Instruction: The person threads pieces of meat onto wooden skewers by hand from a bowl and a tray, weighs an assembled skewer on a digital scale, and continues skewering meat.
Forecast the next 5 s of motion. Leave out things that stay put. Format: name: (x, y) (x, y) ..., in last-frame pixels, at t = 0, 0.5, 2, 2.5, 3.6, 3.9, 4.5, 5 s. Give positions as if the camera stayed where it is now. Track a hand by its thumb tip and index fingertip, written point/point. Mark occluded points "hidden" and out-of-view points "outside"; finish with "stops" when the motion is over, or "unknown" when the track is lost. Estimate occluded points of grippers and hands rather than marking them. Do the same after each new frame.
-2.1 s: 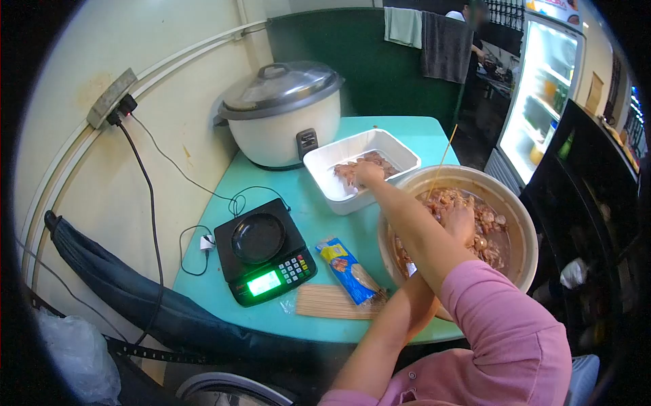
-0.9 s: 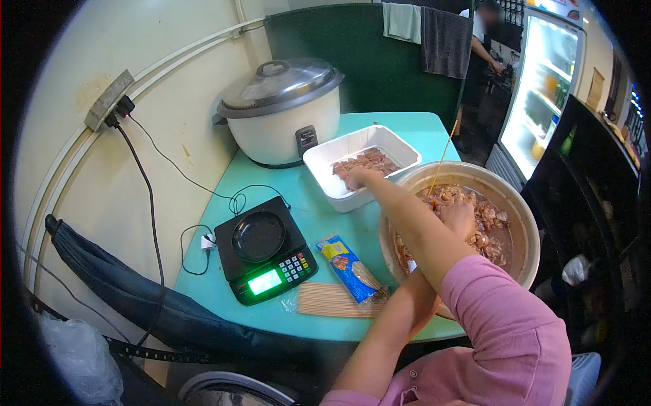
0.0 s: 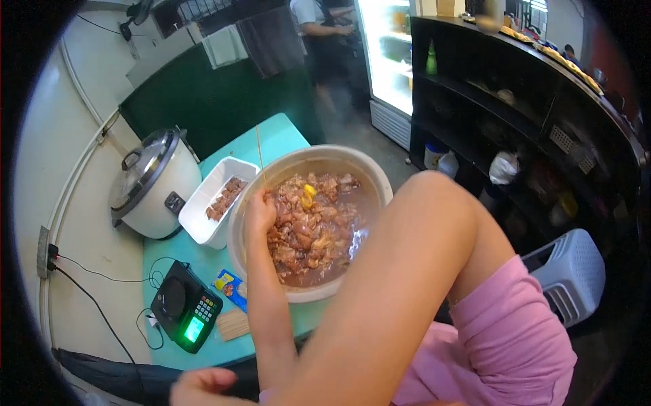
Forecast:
wooden skewer with darkened tip: (261, 157) (261, 157) (286, 157) (297, 158) (301, 146) (291, 145) (292, 152) (245, 157)
left hand: (267, 194)/(268, 186) (263, 196)/(259, 191) (261, 192)/(258, 188) (270, 198)/(268, 194) (302, 218)/(297, 215) (283, 201)/(279, 202) (260, 192)/(256, 192) (270, 192)/(265, 191)
right hand: outside/(217, 400) (344, 313)/(322, 284) (314, 157)/(311, 155) (318, 160)/(320, 160) (322, 154)/(320, 154) (315, 152)/(309, 154) (296, 145)/(299, 147) (249, 164)/(252, 163)

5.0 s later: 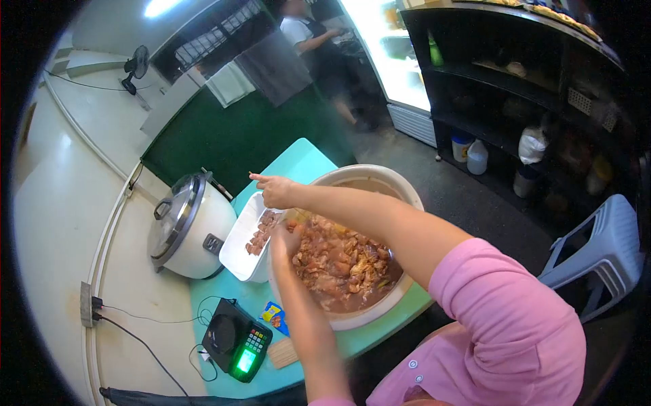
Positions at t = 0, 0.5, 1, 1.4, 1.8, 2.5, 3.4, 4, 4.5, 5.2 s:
pale wooden skewer: hidden hidden hidden hidden hidden hidden (299, 342) (229, 249) (303, 170) (309, 175)
left hand: (301, 224)/(296, 224) (302, 226)/(298, 223) (307, 224)/(300, 219) (289, 232)/(286, 223) (273, 323)/(270, 325) (310, 338)/(305, 339) (308, 344)/(304, 343) (229, 219)/(230, 221) (300, 214)/(294, 218) (313, 232)/(307, 228)
right hand: (276, 199)/(278, 198) (292, 206)/(278, 199) (326, 213)/(312, 203) (331, 194)/(319, 184) (331, 198)/(321, 189) (331, 205)/(323, 198) (328, 210)/(321, 202) (303, 199)/(292, 190) (325, 179)/(315, 172) (327, 183)/(322, 179)

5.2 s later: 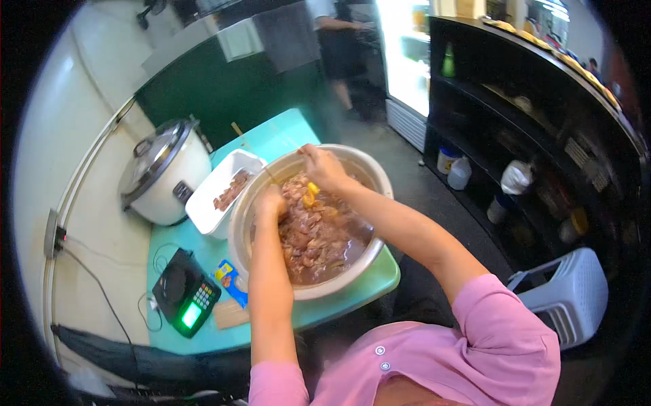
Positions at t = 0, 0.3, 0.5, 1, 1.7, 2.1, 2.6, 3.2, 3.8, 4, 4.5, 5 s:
pale wooden skewer: (292, 142) (289, 144) (288, 144) (290, 150) (292, 156) (293, 157) (294, 160) (296, 159) (298, 135) (299, 133) (302, 128) (310, 116)
left hand: (282, 199)/(277, 194) (271, 190)/(267, 190) (275, 186)/(275, 188) (272, 183)/(275, 175) (268, 175)/(266, 166) (270, 177)/(269, 171) (263, 189)/(264, 182) (280, 205)/(277, 200) (321, 187)/(318, 177) (333, 188)/(329, 176) (305, 183)/(301, 176) (317, 182)/(315, 173)
right hand: (307, 153)/(303, 149) (305, 152)/(300, 149) (307, 152)/(303, 148) (309, 156)/(304, 153) (308, 160)/(306, 162) (309, 161)/(306, 162) (310, 162)/(306, 162) (310, 162)/(308, 162) (315, 144)/(311, 144) (315, 142)/(310, 143) (317, 138)/(313, 139) (323, 131)/(319, 132)

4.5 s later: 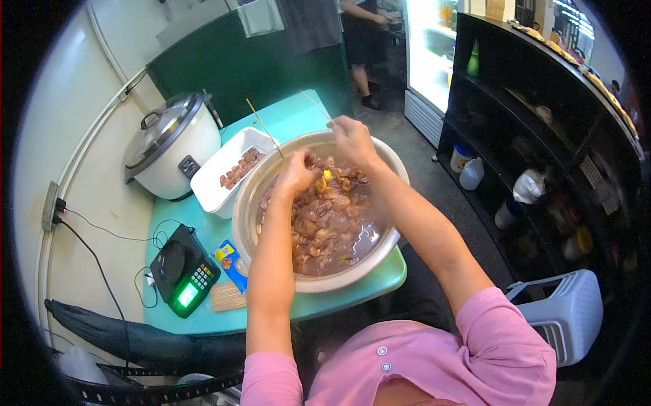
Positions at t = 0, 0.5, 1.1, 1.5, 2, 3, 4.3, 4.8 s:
pale wooden skewer: (321, 110) (331, 98) (334, 97) (331, 99) (327, 104) (323, 110) stops
left hand: (319, 168)/(315, 161) (332, 168)/(330, 158) (332, 204)/(341, 193) (310, 176)/(313, 169) (273, 177)/(273, 172) (300, 179)/(300, 179) (314, 161)/(309, 174) (296, 165)/(291, 163)

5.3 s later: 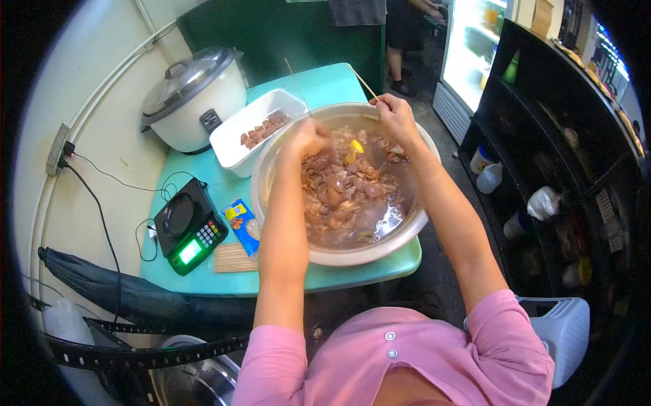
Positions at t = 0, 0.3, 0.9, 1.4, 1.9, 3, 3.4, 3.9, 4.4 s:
pale wooden skewer: (365, 84) (361, 90) (359, 93) (360, 93) (359, 95) (358, 94) (358, 94) (350, 106) (348, 113)
left hand: (328, 147)/(323, 137) (321, 124)/(323, 123) (366, 179)/(370, 172) (349, 151)/(349, 138) (373, 179)/(372, 176) (352, 151)/(346, 145) (340, 121)/(339, 122) (313, 110)/(312, 107) (311, 111)/(310, 109)
right hand: (379, 99)/(373, 100) (376, 103)/(372, 104) (374, 105)/(371, 106) (375, 105)/(370, 106) (374, 106)/(371, 109) (374, 106)/(371, 108) (373, 106)/(371, 107) (369, 116)/(362, 117) (366, 121)/(362, 121)

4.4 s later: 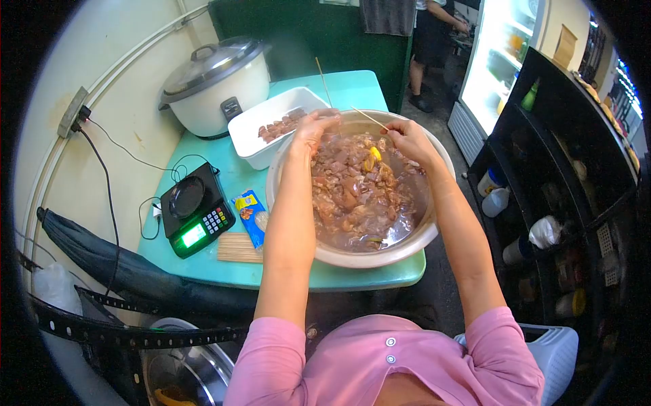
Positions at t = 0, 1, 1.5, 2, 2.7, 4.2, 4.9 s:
pale wooden skewer: (373, 120) (363, 128) (364, 127) (369, 126) (367, 125) (369, 125) (365, 128)
left hand: (337, 113)/(336, 111) (326, 107)/(327, 105) (328, 109)/(327, 108) (307, 144)/(302, 143) (357, 153)/(362, 147) (351, 147)/(345, 145) (330, 122)/(332, 121)

